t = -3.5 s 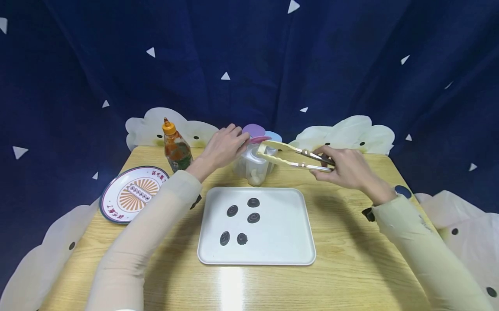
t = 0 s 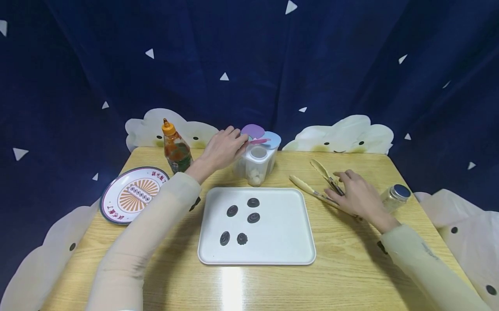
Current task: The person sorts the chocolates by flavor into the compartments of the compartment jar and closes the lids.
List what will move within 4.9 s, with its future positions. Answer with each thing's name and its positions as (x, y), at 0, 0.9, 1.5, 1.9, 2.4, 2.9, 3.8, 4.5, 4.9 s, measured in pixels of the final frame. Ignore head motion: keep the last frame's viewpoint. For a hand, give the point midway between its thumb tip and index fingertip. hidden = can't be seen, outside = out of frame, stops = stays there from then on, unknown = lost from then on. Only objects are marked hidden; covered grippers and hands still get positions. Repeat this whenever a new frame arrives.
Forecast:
yellow-tipped metal tongs: (321, 185) (322, 178) (322, 172) stops
left hand: (248, 142) (248, 143) (251, 147) (252, 152) (254, 155) (254, 156) (267, 157) (249, 157) (242, 153)
right hand: (332, 182) (276, 144) (269, 147) (267, 154) (266, 157) (265, 159) (268, 138) (274, 149) (270, 155)

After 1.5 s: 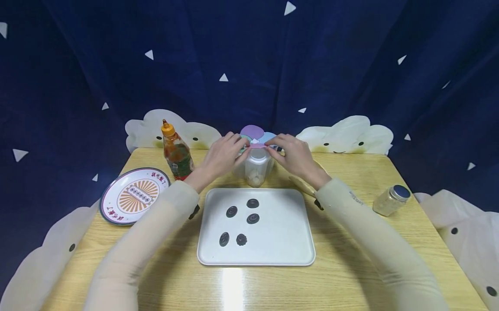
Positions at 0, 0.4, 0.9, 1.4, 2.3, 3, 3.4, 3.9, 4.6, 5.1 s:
left hand: (251, 148) (252, 152) (254, 156) (253, 157) (266, 158) (248, 158) (241, 153) (242, 152) (253, 155) (253, 155)
right hand: (268, 147) (267, 154) (265, 158) (264, 159) (267, 139) (273, 150) (269, 156) (267, 157) (262, 156) (262, 156)

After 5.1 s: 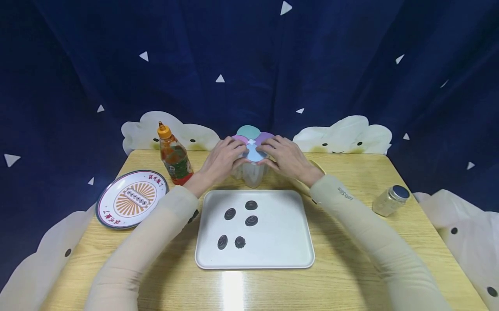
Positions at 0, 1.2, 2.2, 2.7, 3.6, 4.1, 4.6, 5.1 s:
yellow-tipped metal tongs: (319, 170) (319, 170) (319, 170) (319, 170) (321, 187) (320, 187) (318, 179) (311, 189)
left hand: (251, 157) (247, 145) (245, 140) stops
right hand: (260, 157) (264, 144) (284, 142) (314, 169) (332, 192) (329, 191) (329, 184) (324, 192)

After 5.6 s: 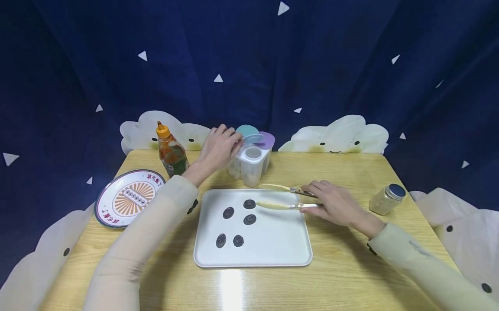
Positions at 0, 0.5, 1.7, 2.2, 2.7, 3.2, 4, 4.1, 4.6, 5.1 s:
yellow-tipped metal tongs: (292, 198) (282, 201) (287, 180) (293, 159) (289, 153) (289, 153) (291, 187) (292, 194) (283, 215) (280, 217)
dark oval chocolate: (249, 204) (249, 204) (251, 177) (257, 154) (255, 149) (249, 175) stops
right hand: (303, 200) (291, 202) (298, 182) (306, 162) (303, 156) (301, 155) (304, 187) (303, 194) (294, 214) (293, 217)

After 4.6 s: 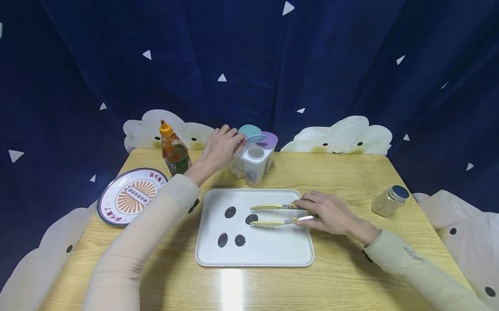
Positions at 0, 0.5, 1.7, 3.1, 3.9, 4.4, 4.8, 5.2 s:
yellow-tipped metal tongs: (285, 215) (282, 217) (299, 159) (298, 159) (285, 199) (277, 228) (274, 235) (274, 235)
dark oval chocolate: (252, 219) (251, 219) (261, 153) (252, 180) hidden hidden hidden hidden
right hand: (296, 215) (295, 217) (311, 162) (310, 161) (295, 201) (288, 228) (286, 235) (286, 235)

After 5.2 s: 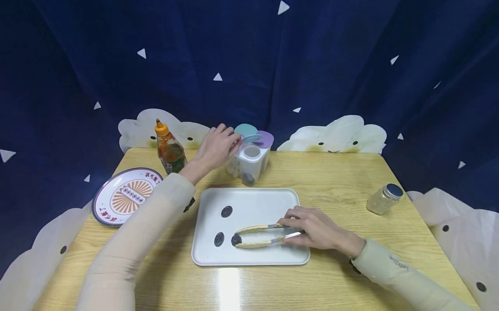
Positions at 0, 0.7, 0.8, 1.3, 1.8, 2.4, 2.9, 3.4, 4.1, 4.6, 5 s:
yellow-tipped metal tongs: (270, 234) (281, 215) (285, 208) (294, 174) (294, 155) (293, 152) (295, 168) (279, 197) (258, 206) stops
dark round fluted chocolate: (236, 239) (243, 215) (245, 207) (254, 170) (256, 150) (252, 154) (249, 173) hidden hidden hidden hidden
right hand: (282, 234) (292, 216) (295, 210) (307, 177) (307, 158) (304, 154) (307, 170) (289, 197) (269, 205) stops

